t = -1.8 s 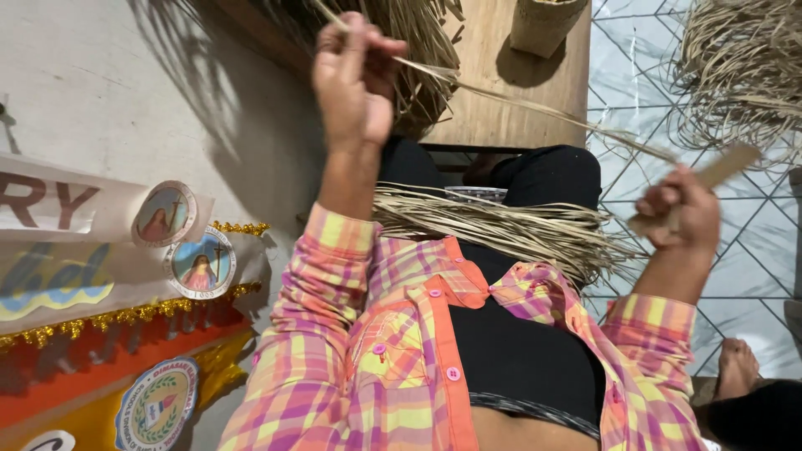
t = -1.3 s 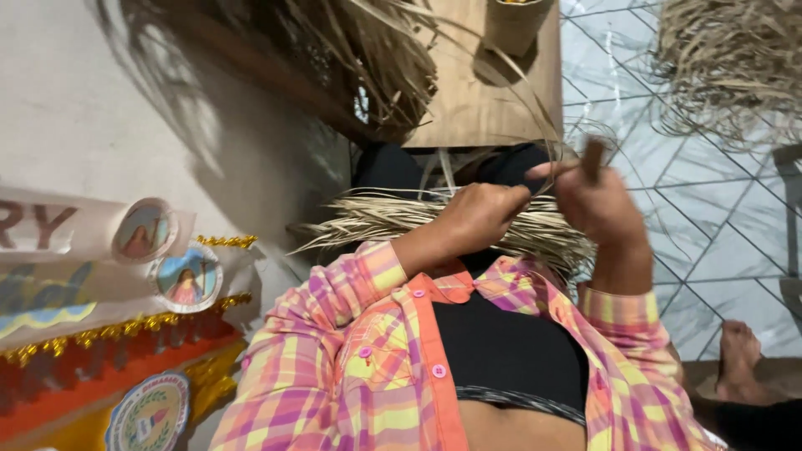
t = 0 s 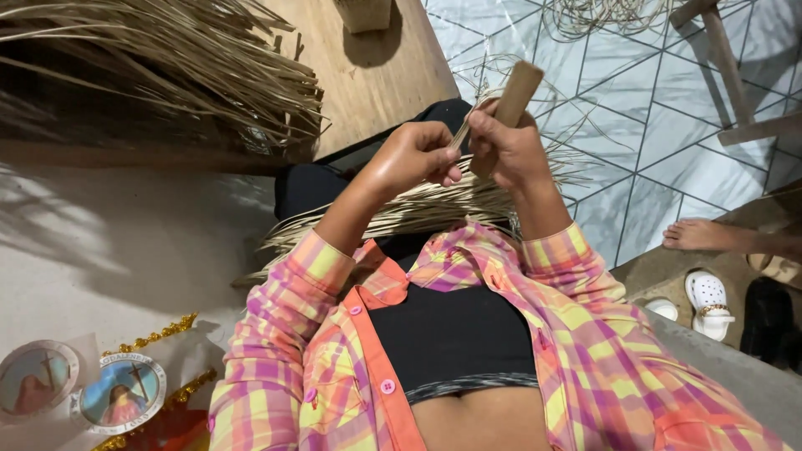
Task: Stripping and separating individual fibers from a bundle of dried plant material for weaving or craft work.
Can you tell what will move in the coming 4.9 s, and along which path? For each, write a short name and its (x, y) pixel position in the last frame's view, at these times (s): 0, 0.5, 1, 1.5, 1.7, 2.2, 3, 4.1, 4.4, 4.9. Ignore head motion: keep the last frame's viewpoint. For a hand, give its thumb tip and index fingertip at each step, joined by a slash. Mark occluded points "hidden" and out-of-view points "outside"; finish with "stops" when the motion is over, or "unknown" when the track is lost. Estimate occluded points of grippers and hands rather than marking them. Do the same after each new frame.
flat wooden scraper stick: (505, 119) (702, 45) (606, 79) (490, 88) (507, 64) (695, 101) (434, 68) (629, 109) (677, 42) (425, 80)
few thin dried leaf strips: (464, 130) (514, 116) (489, 98) (473, 118) (476, 107) (492, 116) (419, 104) (420, 141) (361, 125) (407, 115)
left hand: (457, 153)/(462, 155) (414, 163)/(410, 169) (456, 120)/(451, 137) (477, 121)/(466, 132) (476, 122)/(461, 136) (291, 108)/(295, 122) (398, 118)/(395, 119) (237, 152)/(200, 213) (317, 94)/(329, 110) (401, 127)/(379, 120)
right hand: (469, 110)/(480, 115) (714, 19)/(679, 24) (600, 57)/(569, 79) (471, 86)/(484, 114) (480, 54)/(473, 90) (690, 89)/(679, 112) (414, 73)/(428, 109) (624, 95)/(617, 114) (674, 17)/(637, 32) (398, 70)/(399, 111)

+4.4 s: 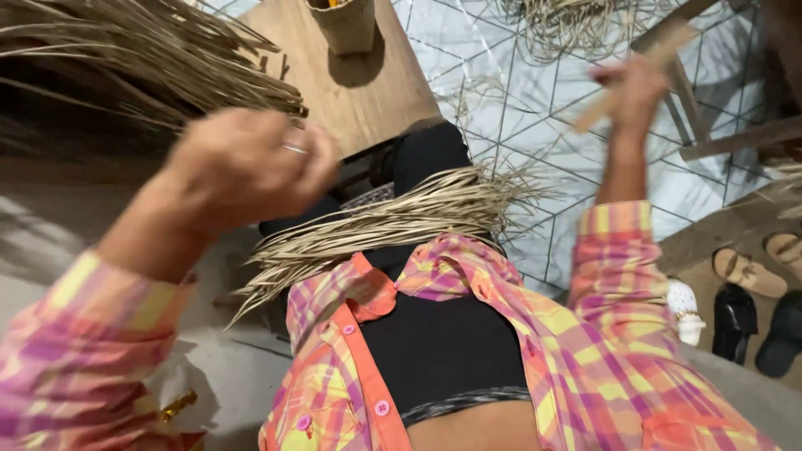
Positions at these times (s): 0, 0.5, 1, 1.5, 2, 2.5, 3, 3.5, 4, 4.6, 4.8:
flat wooden scraper stick: (635, 78) (405, 114) (542, 119) (457, 86) (410, 92) (570, 89) (549, 71) (471, 91) stops
few thin dried leaf strips: (345, 158) (389, 146) (402, 158) (402, 119) (390, 133) (427, 170) (346, 79) (383, 99) (392, 114) (398, 116) (405, 118)
left hand: (301, 129)/(314, 144) (383, 159)/(362, 152) (258, 168)/(265, 195) (369, 133)/(365, 152) (380, 148)/(376, 159) (314, 230)/(268, 251) (314, 134)/(308, 152) (342, 152)/(333, 158) (357, 159)/(345, 164) (366, 160)/(356, 167) (371, 164)/(362, 169)
right hand: (631, 56)/(599, 67) (380, 104)/(381, 141) (541, 107)/(535, 126) (433, 72)/(402, 106) (388, 93)/(386, 119) (570, 67)/(554, 98) (541, 47)/(510, 67) (454, 75)/(429, 96) stops

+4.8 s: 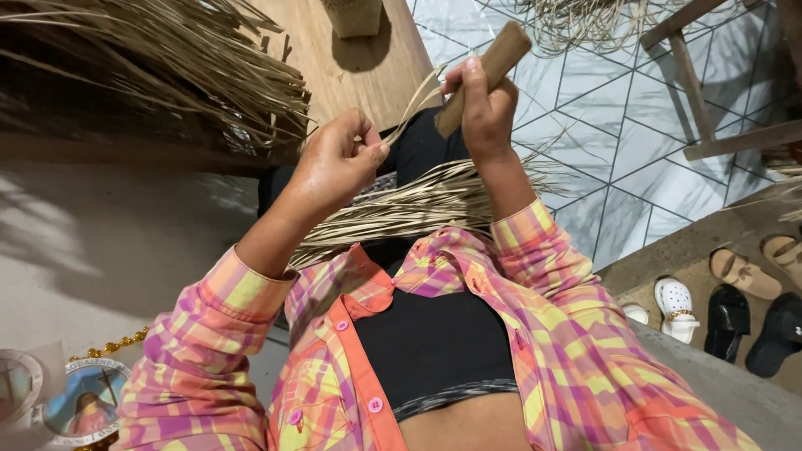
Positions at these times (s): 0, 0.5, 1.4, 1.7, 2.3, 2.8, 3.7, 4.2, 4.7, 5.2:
flat wooden scraper stick: (482, 80) (452, 97) (616, 80) (402, 116) (398, 110) (606, 89) (470, 83) (489, 78) (436, 120) (444, 92)
few thin dried leaf strips: (416, 103) (406, 131) (385, 130) (374, 135) (377, 146) (418, 149) (431, 148) (388, 67) (368, 99) (373, 113)
left hand: (379, 150)/(370, 155) (389, 141)/(380, 153) (296, 146)/(305, 158) (366, 151)/(374, 147) (376, 168)/(373, 177) (259, 204)/(249, 223) (422, 188)/(409, 226) (208, 134)/(188, 107) (410, 102)/(414, 109) (420, 145)/(417, 155)
right hand: (470, 62)/(447, 81) (433, 83)/(416, 107) (619, 66)/(596, 71) (375, 111)/(373, 136) (370, 104)/(381, 132) (605, 69)/(591, 91) (458, 72)/(443, 100) (481, 75)/(480, 98) (425, 112)/(441, 137) (430, 91)/(447, 120)

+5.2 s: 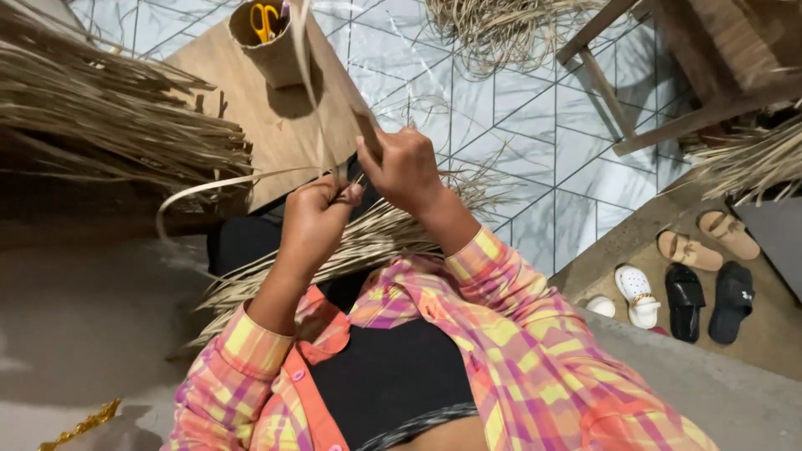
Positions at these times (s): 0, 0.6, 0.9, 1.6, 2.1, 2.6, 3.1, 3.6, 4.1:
flat wooden scraper stick: (371, 138) (522, 123) (552, 98) (440, 98) (543, 150) (590, 200) (585, 125) (495, 52) (456, 52)
few thin dried leaf strips: (307, 165) (199, 241) (265, 200) (320, 183) (156, 231) (299, 187) (438, 23) (427, 36) (418, 68)
left hand: (358, 188)/(358, 197) (163, 255)/(170, 264) (281, 213)/(287, 217) (322, 212)/(330, 220) (50, 327)/(59, 322) unknown
right hand: (356, 139)/(379, 162) (520, 112)/(513, 128) (546, 84)/(526, 101) (418, 91)/(411, 123) (536, 143)/(530, 160) (587, 201)/(583, 211) (579, 109)/(560, 124) (481, 28)/(439, 57) (448, 15)/(424, 58)

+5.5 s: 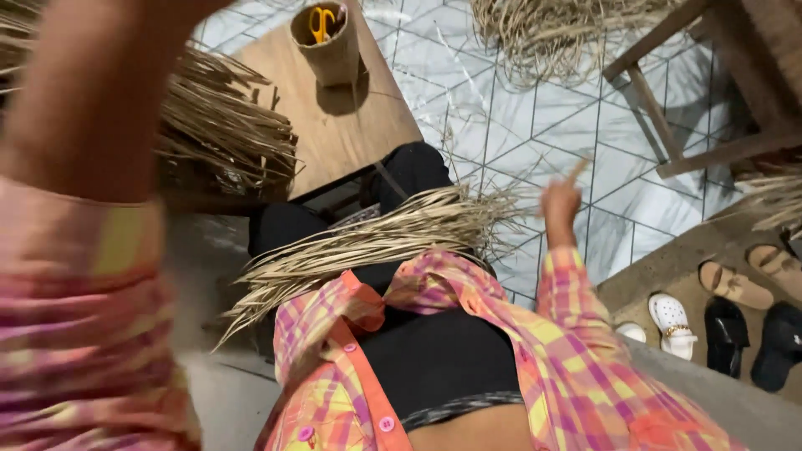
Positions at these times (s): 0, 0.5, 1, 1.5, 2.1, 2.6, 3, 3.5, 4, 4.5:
flat wooden scraper stick: (568, 182) (506, 89) (629, 164) (640, 106) (553, 96) (598, 103) (613, 111) (682, 92) (550, 104) (426, 156)
few thin dried leaf strips: (363, 69) (424, 65) (409, 83) (418, 65) (356, 78) (334, 112) (375, 154) (388, 152) (398, 135) (423, 187)
left hand: (358, 34)/(360, 59) (393, 30)/(379, 43) (343, 48)/(339, 62) (430, 83)/(414, 111) (334, 67)/(359, 77) (316, 127)/(335, 156) (364, 199)/(373, 187) (379, 182)/(382, 124) (414, 172)/(413, 168) (419, 195)/(421, 201)
right hand: (554, 199)/(551, 207) (471, 85)/(462, 92) (630, 148)/(618, 149) (614, 97)/(593, 94) (527, 108)/(528, 113) (570, 109)/(566, 104) (585, 110)/(581, 107) (656, 94)/(651, 92) (525, 129)/(522, 130) (412, 161)/(428, 176)

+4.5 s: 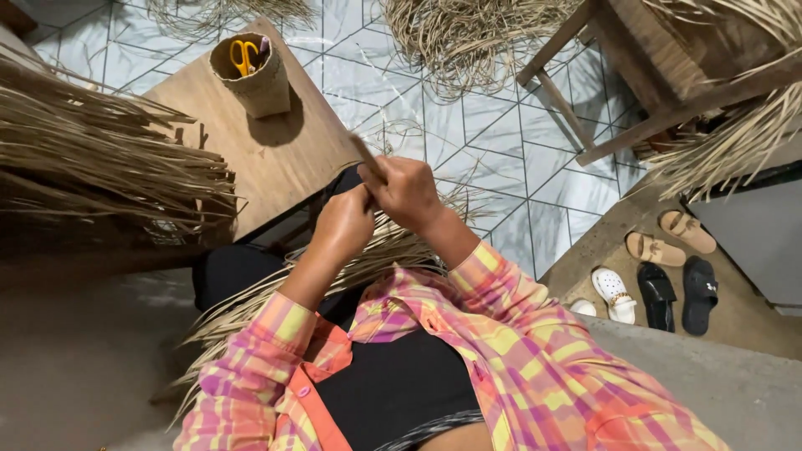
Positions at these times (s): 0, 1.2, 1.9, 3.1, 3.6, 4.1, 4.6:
flat wooden scraper stick: (371, 163) (434, 99) (483, 115) (404, 129) (397, 128) (477, 102) (387, 156)
few thin dried leaf strips: (372, 194) (304, 116) (306, 143) (370, 162) (369, 165) (302, 166) (353, 151)
left hand: (370, 203)/(373, 209) (313, 123)/(317, 132) (91, 135)/(112, 171) (367, 171)/(371, 179) (370, 177)/(371, 196) (315, 181)/(310, 205) (336, 155)/(348, 165)
right hand: (357, 169)/(376, 183) (410, 95)/(401, 113) (474, 116)/(471, 133) (383, 130)/(377, 142) (378, 128)/(381, 150) (465, 103)/(465, 122) (397, 143)/(355, 148)

